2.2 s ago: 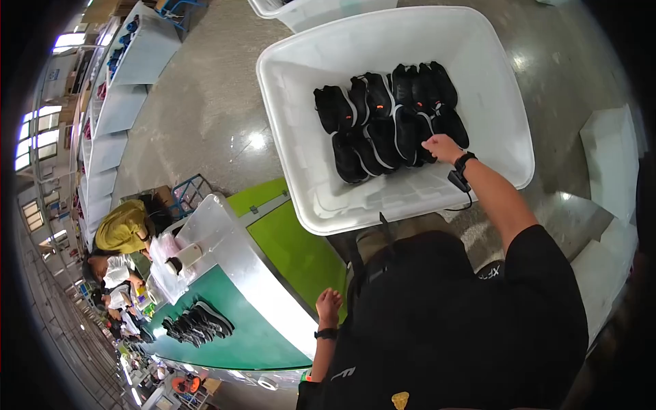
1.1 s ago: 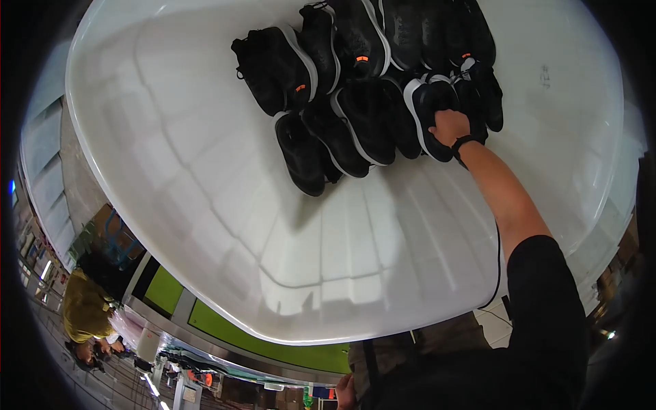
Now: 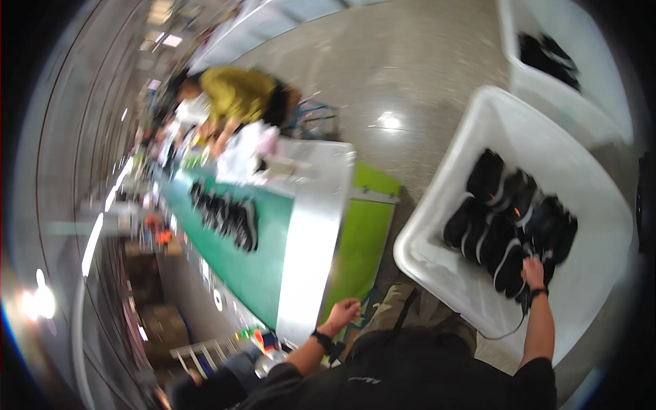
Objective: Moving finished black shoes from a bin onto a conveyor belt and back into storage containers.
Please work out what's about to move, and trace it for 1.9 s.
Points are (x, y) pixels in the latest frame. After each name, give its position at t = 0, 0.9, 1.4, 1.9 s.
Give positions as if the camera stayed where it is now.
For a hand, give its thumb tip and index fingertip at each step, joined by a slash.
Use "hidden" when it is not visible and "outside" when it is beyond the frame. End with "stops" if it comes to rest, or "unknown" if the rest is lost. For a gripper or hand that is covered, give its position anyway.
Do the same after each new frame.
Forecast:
left hand: (344, 310)/(346, 309) (231, 238)/(235, 237) (228, 212)/(230, 215) (242, 214)/(248, 219)
right hand: (506, 253)/(507, 258) (463, 279)/(468, 278) (456, 305)/(461, 307) (424, 288)/(431, 280)

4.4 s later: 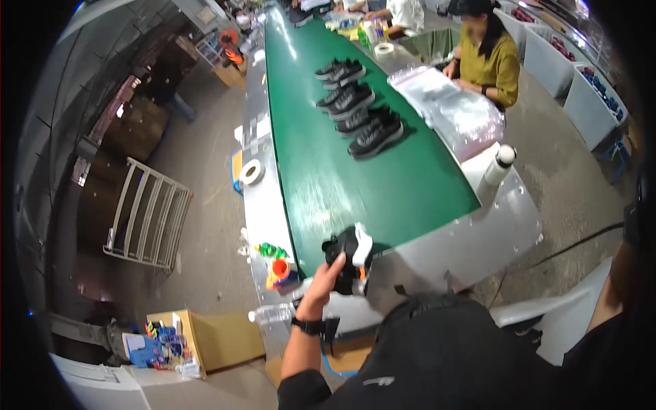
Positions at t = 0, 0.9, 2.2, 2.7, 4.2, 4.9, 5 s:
pair of black sneakers: (348, 258) (348, 269) (350, 317) (351, 291) (374, 274) (463, 299) (471, 311)
pair of black sneakers: (370, 130) (370, 130) (372, 155) (412, 220) (436, 249) (499, 377) (495, 389)
left hand: (343, 261)/(350, 261) (343, 263)/(346, 267) (373, 329)/(360, 312) (376, 309)/(366, 299) (406, 286)/(396, 281) (500, 359)/(498, 340) (505, 373)/(507, 352)

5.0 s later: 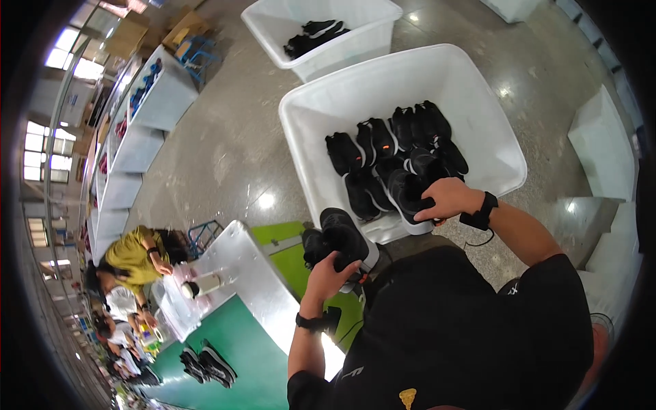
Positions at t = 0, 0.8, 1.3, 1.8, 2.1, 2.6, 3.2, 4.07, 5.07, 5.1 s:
pair of black sneakers: (339, 246) (344, 188) (342, 148) (342, 148) (342, 148) hidden hidden hidden hidden hidden
pair of black sneakers: (418, 189) (409, 170) (374, 134) (374, 134) (374, 134) hidden hidden hidden hidden hidden
left hand: (357, 261)/(340, 254) (380, 185)/(358, 174) (361, 220)/(352, 218) (358, 300)/(359, 303) (342, 310)/(343, 311) (308, 336)/(312, 337) (304, 342)/(311, 339) stops
right hand: (419, 220)/(427, 198) (417, 154)/(420, 143) (419, 169)/(421, 165) (417, 181)/(420, 179) (389, 195)/(390, 190) (356, 225)/(357, 219) (337, 223)/(338, 216) (346, 226)/(352, 225) (344, 231)/(349, 231) (343, 231)/(349, 231)

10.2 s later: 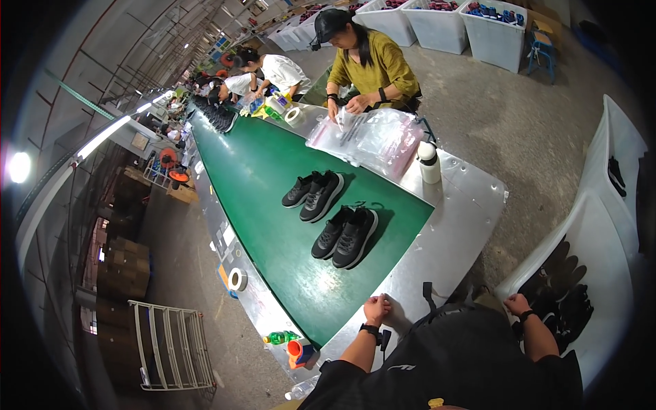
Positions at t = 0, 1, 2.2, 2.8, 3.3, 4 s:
pair of black sneakers: (345, 236) (345, 236) (362, 268) (363, 306) (369, 314) (354, 307)
pair of black sneakers: (314, 195) (314, 195) (314, 195) (314, 195) (311, 185) (354, 243)
left hand: (383, 293)/(384, 298) (367, 233)/(365, 232) (367, 273)/(370, 273) (397, 329)/(387, 329) (401, 337)/(392, 334) (391, 331)/(374, 320)
right hand: (505, 302)/(508, 303) (516, 313)/(516, 315) (496, 259)/(497, 257) (367, 206)/(369, 203) (337, 198)/(336, 198) (402, 223)/(396, 218)

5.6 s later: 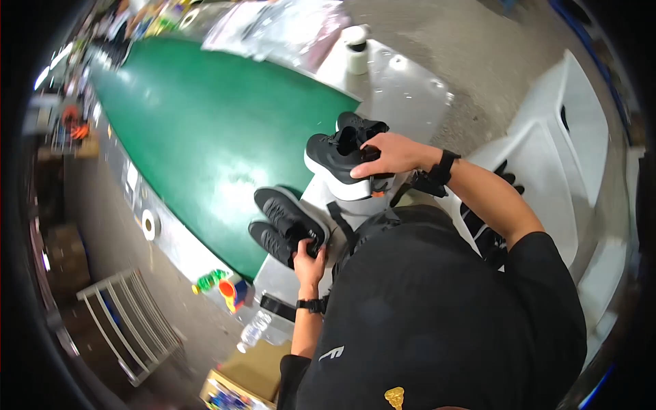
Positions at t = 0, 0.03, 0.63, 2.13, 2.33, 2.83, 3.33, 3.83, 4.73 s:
pair of black sneakers: (287, 225) (288, 226) (286, 215) (521, 225) (535, 254) (525, 301) (533, 351) (537, 366) (582, 327)
pair of black sneakers: (346, 156) (351, 152) (487, 219) (516, 220) stops
left hand: (325, 243)/(313, 237) (324, 243)/(311, 238) (296, 234)/(278, 230) (528, 221)/(519, 230) (543, 245)/(532, 253) (533, 298)/(523, 300) (520, 360)/(525, 350) (528, 369)/(535, 363) (574, 338)/(577, 338)
right hand: (361, 176)/(367, 164) (369, 169)/(373, 162) (523, 236)/(515, 233) (467, 332)/(465, 331) (439, 344)/(437, 343) (418, 347)/(416, 348) (445, 372)/(441, 369) (449, 389)/(446, 387) (552, 350)/(550, 350)

